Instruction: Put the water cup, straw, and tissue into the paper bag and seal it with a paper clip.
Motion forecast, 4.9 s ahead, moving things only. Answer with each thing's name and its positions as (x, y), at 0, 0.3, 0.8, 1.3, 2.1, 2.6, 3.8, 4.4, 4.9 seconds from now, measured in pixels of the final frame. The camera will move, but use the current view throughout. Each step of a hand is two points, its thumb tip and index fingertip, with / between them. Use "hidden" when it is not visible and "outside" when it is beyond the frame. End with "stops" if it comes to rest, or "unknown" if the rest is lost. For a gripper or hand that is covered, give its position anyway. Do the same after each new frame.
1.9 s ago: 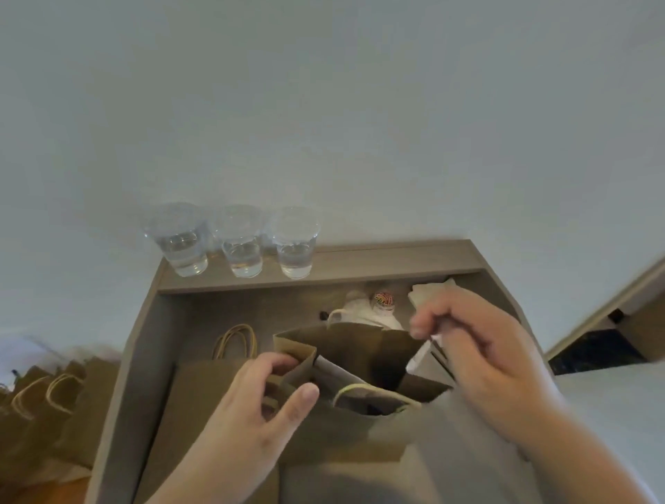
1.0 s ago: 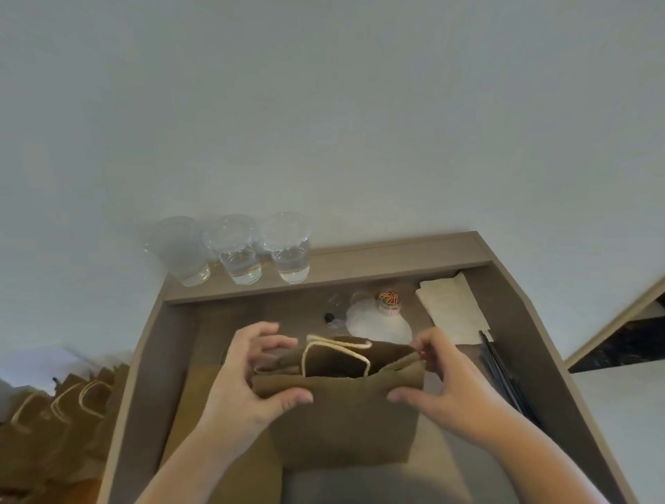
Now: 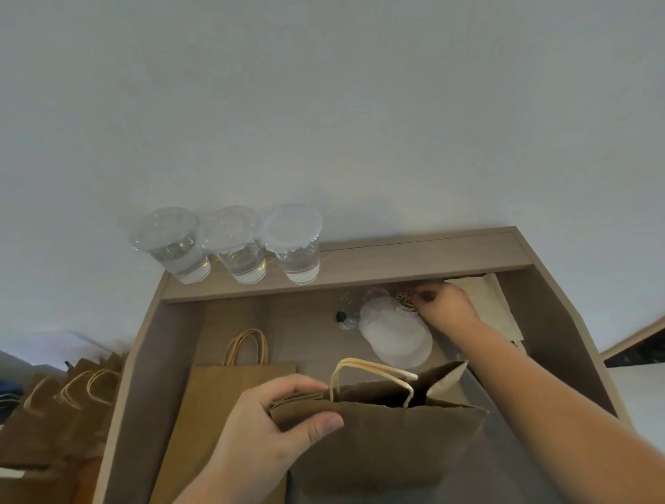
brown paper bag with handles: (376, 434) (375, 433) (375, 432) (375, 436) (369, 495) (369, 495) (359, 502) outside outside
pink paper clip: hidden hidden hidden (410, 310) (381, 365) (393, 373) (371, 425) hidden hidden
left hand: (340, 413)/(332, 387) (336, 408)/(329, 398) (338, 409)/(329, 392) (321, 417)/(317, 372) (376, 372)/(380, 370) (328, 493)/(355, 378) (375, 420)/(377, 414) (369, 422)/(369, 419) (361, 422)/(366, 421)
right hand: (414, 296)/(412, 291) (417, 298)/(409, 300) (410, 294)/(411, 302) (410, 311)/(409, 314) (382, 356)/(382, 361) (399, 370)/(401, 378) (375, 421)/(379, 426) (364, 444)/(369, 438) (365, 429)/(375, 428)

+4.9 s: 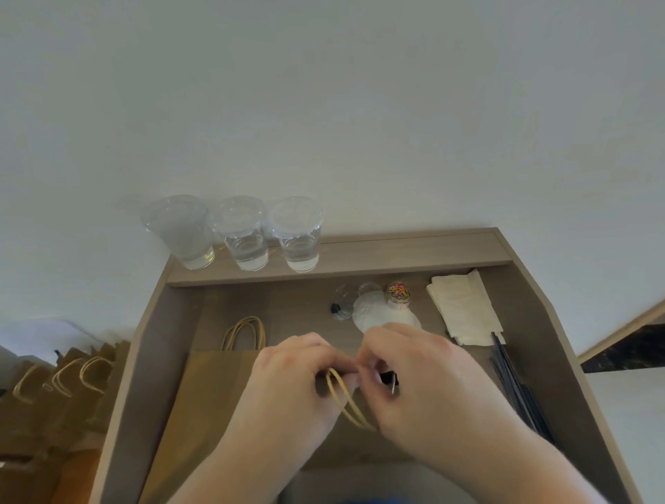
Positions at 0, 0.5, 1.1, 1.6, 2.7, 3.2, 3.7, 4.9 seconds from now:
brown paper bag with handles: (353, 434) (357, 432) (355, 434) (356, 433) (351, 473) outside outside outside
pink paper clip: hidden hidden hidden hidden (375, 413) (400, 491) outside hidden
left hand: (360, 379)/(364, 378) (364, 380)/(361, 378) (362, 380)/(362, 376) (347, 384)/(355, 378) (311, 388)/(327, 379) (315, 464)/(322, 450) outside outside
right hand: (366, 379)/(374, 377) (359, 380)/(360, 373) (356, 371)/(356, 368) (361, 371)/(359, 368) (430, 454)/(416, 437) outside/(401, 477) outside outside

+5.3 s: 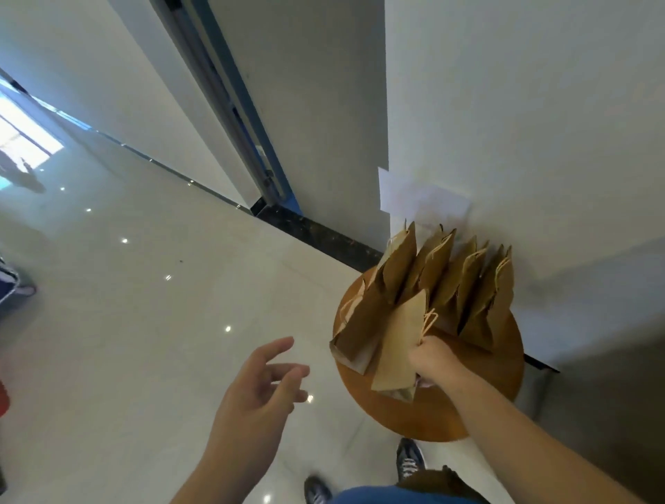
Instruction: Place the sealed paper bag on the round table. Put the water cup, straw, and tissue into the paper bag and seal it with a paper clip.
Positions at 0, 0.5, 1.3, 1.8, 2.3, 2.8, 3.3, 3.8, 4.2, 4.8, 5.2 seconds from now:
brown paper bag with handles: (402, 348) (397, 334) (412, 339) (412, 339) (412, 339) (397, 333) (394, 332) (399, 338) stops
left hand: (297, 366)/(296, 339) (300, 269)/(303, 255) (536, 391)/(564, 365) outside (402, 374)/(371, 357) (388, 358)/(385, 366) (379, 356)/(382, 349) (419, 319)/(400, 310) outside outside outside
right hand: (415, 356)/(414, 352) (388, 332)/(398, 334) outside outside (441, 383)/(448, 377) (410, 324)/(405, 338) (396, 315)/(389, 326) (474, 304)/(490, 289) outside outside outside

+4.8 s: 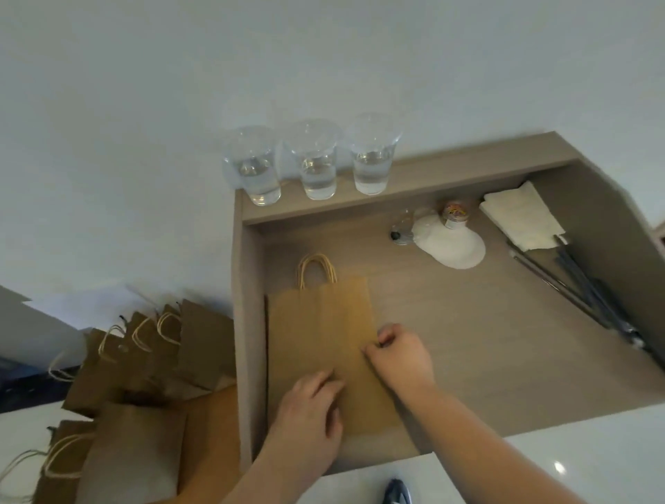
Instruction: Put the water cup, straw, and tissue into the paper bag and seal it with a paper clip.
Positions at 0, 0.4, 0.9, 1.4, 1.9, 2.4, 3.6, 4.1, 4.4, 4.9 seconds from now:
brown paper bag with handles: (330, 358) (330, 352) (413, 306) (527, 214) outside (595, 242) (439, 254) (482, 258) (583, 253) (617, 267)
clear lidded water cup: (373, 156) (373, 156) (373, 156) (373, 156) (373, 156) (373, 156) (371, 152) (446, 80) (589, 160) (480, 294)
left hand: (340, 408)/(345, 380) (342, 393)/(342, 369) (334, 331)/(345, 329) (539, 205)/(501, 226) (623, 272)/(633, 230) (519, 255)/(521, 215) (363, 263)/(357, 218) (402, 250)/(395, 208) (496, 222)/(491, 174) (524, 259)/(528, 202)
right hand: (364, 348)/(379, 347) (367, 338)/(370, 343) (440, 283)/(443, 295) (561, 322)/(507, 272) (624, 222)/(559, 208) (594, 255)/(573, 231) (343, 150)/(369, 103) (454, 64)/(430, 21) (647, 193)/(569, 112) (494, 301)/(455, 259)

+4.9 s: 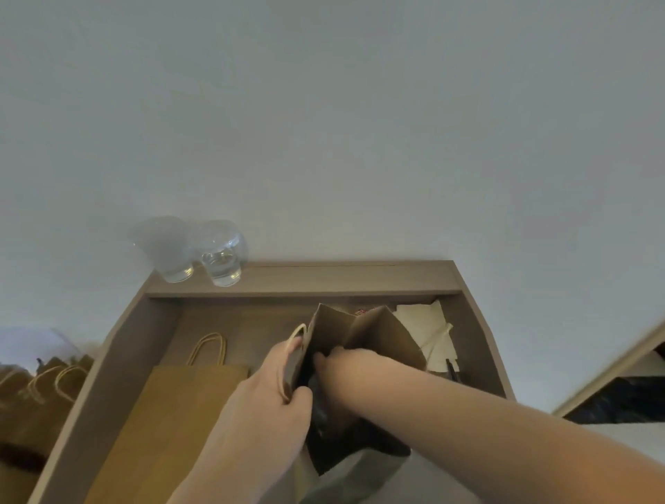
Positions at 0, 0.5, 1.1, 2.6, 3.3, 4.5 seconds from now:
brown paper bag with handles: (353, 416) (325, 403) (337, 415) (313, 394) (304, 410) (328, 385)
black straw: hidden hidden hidden (426, 358) (346, 327) (290, 383)
left hand: (302, 387)/(312, 335) (276, 378)/(287, 339) (299, 391)/(303, 345) (280, 370)/(283, 332) (272, 370)/(273, 334) (289, 382)/(278, 319)
right hand: (325, 421)/(316, 368) (367, 304)/(354, 313) (435, 418)/(429, 418) (440, 376)/(439, 376) (301, 324)/(291, 306) (406, 308)/(398, 314)

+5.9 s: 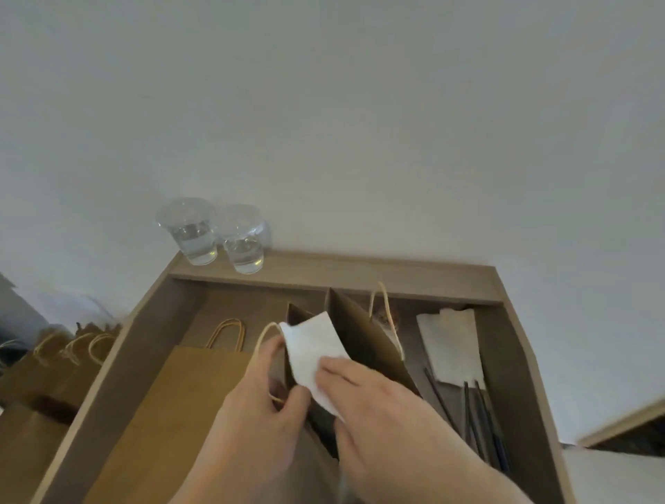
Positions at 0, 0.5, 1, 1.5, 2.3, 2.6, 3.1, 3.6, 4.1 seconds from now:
brown paper bag with handles: (343, 390) (333, 409) (361, 416) (339, 412) (343, 418) (340, 419) (321, 421) (315, 426) (316, 427)
white tissue: (316, 355) (324, 396) (364, 401) hidden hidden hidden hidden hidden hidden
left hand: (308, 385)/(298, 337) (288, 430)/(283, 306) (299, 423)/(311, 372) (292, 414)/(293, 395) (304, 384)/(296, 379) (296, 388)/(298, 372) (273, 406)/(279, 388) stops
right hand: (328, 402)/(306, 355) (454, 380)/(413, 385) outside/(379, 480) (395, 457)/(385, 412) (373, 390)/(367, 381) (388, 365)/(373, 397) (382, 321)/(382, 322) (391, 315)/(386, 323) (393, 315)/(391, 318)

